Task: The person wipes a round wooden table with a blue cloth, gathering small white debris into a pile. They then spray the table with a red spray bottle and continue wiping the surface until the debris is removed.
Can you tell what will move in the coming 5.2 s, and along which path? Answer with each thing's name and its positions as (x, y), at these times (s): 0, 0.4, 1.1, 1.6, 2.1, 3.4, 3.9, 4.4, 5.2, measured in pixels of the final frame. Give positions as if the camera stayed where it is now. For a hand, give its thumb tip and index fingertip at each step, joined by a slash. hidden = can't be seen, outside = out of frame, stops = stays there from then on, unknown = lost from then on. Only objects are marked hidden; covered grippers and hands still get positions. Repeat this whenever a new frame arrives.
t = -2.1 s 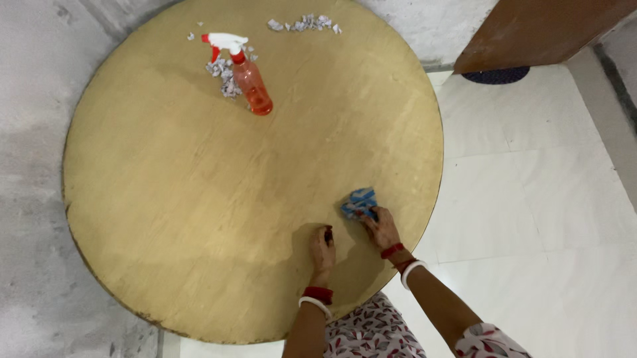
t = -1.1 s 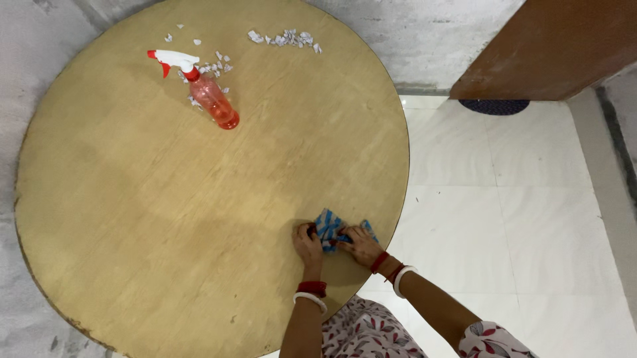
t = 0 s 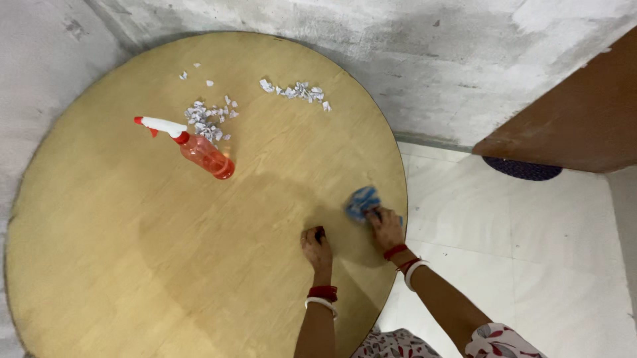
blue zigzag cloth: (363, 204) (347, 221) (362, 199) (376, 126) (352, 133) (319, 135) (340, 201) (305, 154) (267, 132)
left hand: (322, 237)/(315, 230) (327, 232)/(324, 223) (342, 202)/(339, 199) (345, 189)/(344, 182) (346, 180)/(344, 174) (334, 169)/(329, 168) (339, 216)/(335, 220) (324, 166)/(307, 175) (319, 176)/(321, 199)
right hand: (370, 223)/(368, 213) (360, 240)/(349, 229) (380, 211)/(372, 202) (387, 143)/(378, 137) (367, 140)/(363, 137) (339, 139)/(325, 139) (354, 192)/(339, 193) (319, 149)/(311, 150) (278, 127)/(267, 131)

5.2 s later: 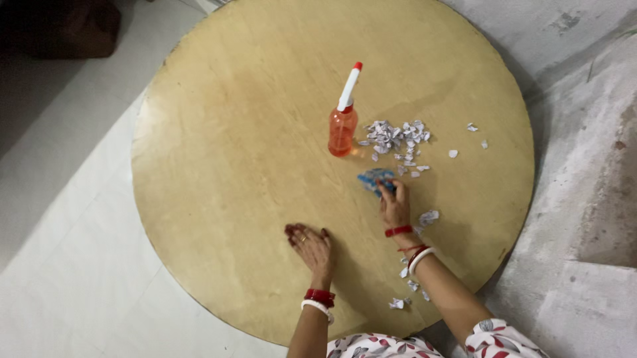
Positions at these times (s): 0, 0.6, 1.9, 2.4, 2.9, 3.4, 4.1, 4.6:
blue zigzag cloth: (377, 181) (362, 117) (425, 119) (414, 160) (503, 126) (425, 138) (401, 151) (389, 191)
pile of white paper scraps: (397, 137) (418, 132) (418, 180) (418, 180) (418, 180) (418, 180) (418, 180) (417, 230)
left hand: (323, 230)/(296, 224) (393, 208)/(382, 184) (396, 202)/(378, 179) (398, 202)/(382, 178) (396, 202)/(380, 181) (397, 203)/(380, 182) (394, 205)/(376, 183) (387, 209)/(377, 187)
right hand: (384, 196)/(377, 181) (360, 130)/(358, 122) (441, 122)/(435, 106) (431, 165)/(426, 150) (503, 126)/(514, 116) (433, 152)/(431, 137) (409, 165)/(406, 149) (403, 207)/(393, 194)

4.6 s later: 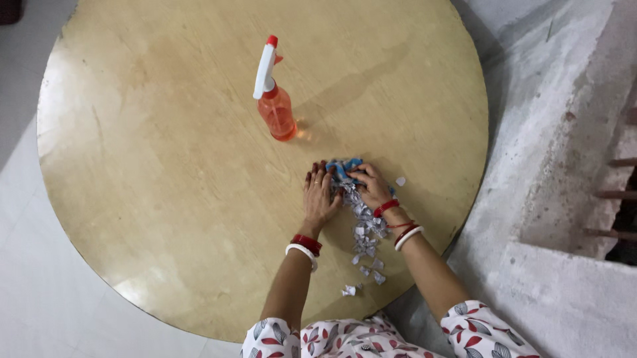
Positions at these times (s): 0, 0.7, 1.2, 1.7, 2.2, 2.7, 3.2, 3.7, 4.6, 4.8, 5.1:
blue zigzag cloth: (345, 170) (323, 192) (402, 160) (327, 186) (395, 173) (341, 199) (305, 223) (367, 212) (327, 241) (333, 257) (356, 263)
pile of white paper scraps: (364, 217) (357, 241) (352, 249) (352, 249) (352, 249) (333, 260) (318, 276) (326, 276) (330, 292) (335, 304) (345, 303)
left hand: (341, 191)/(329, 167) (301, 210)/(294, 191) (312, 219)/(301, 194) (306, 221)/(297, 195) (303, 219)/(299, 192) (291, 220)/(295, 200) (282, 239)/(283, 218) (294, 250)/(295, 225) (309, 270)/(317, 251) (320, 277)/(327, 258) (344, 276)/(352, 258)
right hand: (360, 187)/(349, 174) (338, 206)/(321, 196) (411, 170)/(418, 154) (341, 204)/(331, 193) (393, 192)/(396, 177) (357, 209)/(355, 194) (323, 241)/(305, 229) (368, 238)/(361, 218) (344, 269)/(330, 254) (358, 276)/(344, 261) (380, 268)/(366, 256)

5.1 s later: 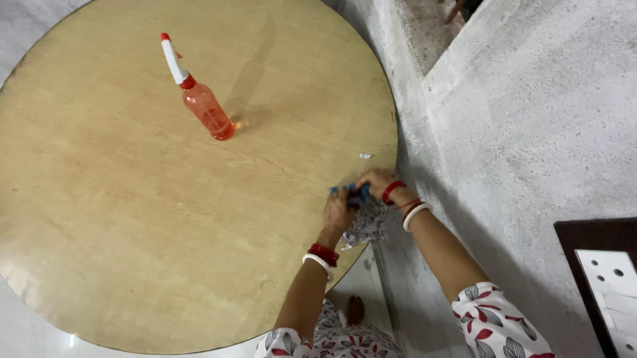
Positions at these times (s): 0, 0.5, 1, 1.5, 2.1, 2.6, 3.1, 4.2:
blue zigzag cloth: (352, 194) (345, 174) (335, 192) (356, 197) (332, 220) (366, 189) (364, 189) (351, 148)
pile of white paper scraps: (365, 224) (360, 227) (360, 226) (355, 228) (370, 207) (358, 270) stops
left hand: (351, 209)/(347, 191) (340, 195)/(337, 174) (328, 211)/(323, 195) (345, 216)/(340, 197) (322, 219)/(321, 208) (352, 199)/(361, 185) (354, 189)/(363, 179) (349, 196)/(345, 163)
right hand: (371, 185)/(356, 185) (366, 184)/(351, 173) (345, 198)/(330, 196) (367, 190)/(354, 185) (328, 241)/(328, 234) (370, 207)/(368, 195) (350, 208)/(355, 199) (351, 172)/(347, 161)

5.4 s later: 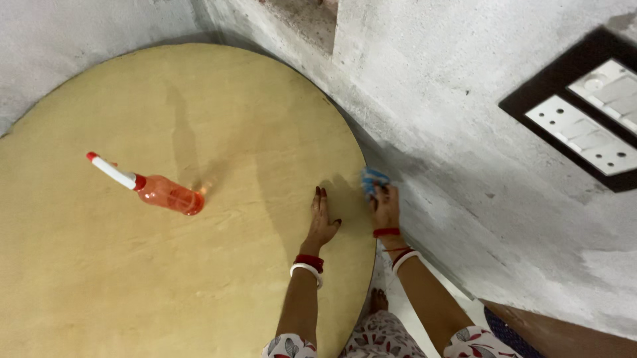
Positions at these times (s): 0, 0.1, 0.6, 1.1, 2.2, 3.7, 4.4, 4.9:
blue zigzag cloth: (374, 182) (351, 196) (366, 202) (340, 236) (297, 302) (254, 265) (263, 278) (263, 279)
left hand: (340, 222)/(323, 188) (339, 224)/(322, 192) (338, 246)/(319, 214) (338, 263)/(320, 235) (255, 303)/(245, 284) (271, 302)/(251, 283) (276, 277)/(248, 262) (249, 254)/(219, 249)
right hand: (375, 191)/(377, 188) (356, 207)/(355, 205) (378, 212)/(380, 208) (357, 260)/(350, 249) (299, 297)/(291, 280) (297, 280)/(284, 272) (275, 242)/(273, 239) (247, 223)/(241, 210)

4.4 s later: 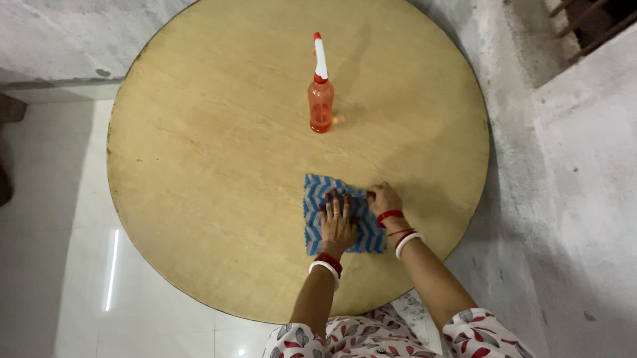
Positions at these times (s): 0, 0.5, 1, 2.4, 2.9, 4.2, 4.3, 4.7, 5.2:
blue zigzag cloth: (343, 215) (349, 214) (357, 219) stops
red spray bottle: (320, 99) (320, 99) (320, 99) (322, 143) (322, 160) (358, 183) (359, 184) (359, 189) (355, 195)
left hand: (356, 221)/(345, 194) (349, 189)/(331, 169) (337, 139)/(306, 127) (334, 145)/(306, 142) (341, 160)/(306, 156) (372, 179)/(345, 168) (374, 182)/(347, 170) (376, 184)/(347, 176) (370, 188)/(334, 181)
right hand: (369, 195)/(369, 192) (363, 166)/(366, 152) (337, 129)/(347, 106) (297, 118)/(301, 104) (299, 132)/(303, 122) (347, 141)/(351, 136) (351, 141)/(356, 138) (345, 148)/(347, 143) (330, 159)/(332, 154)

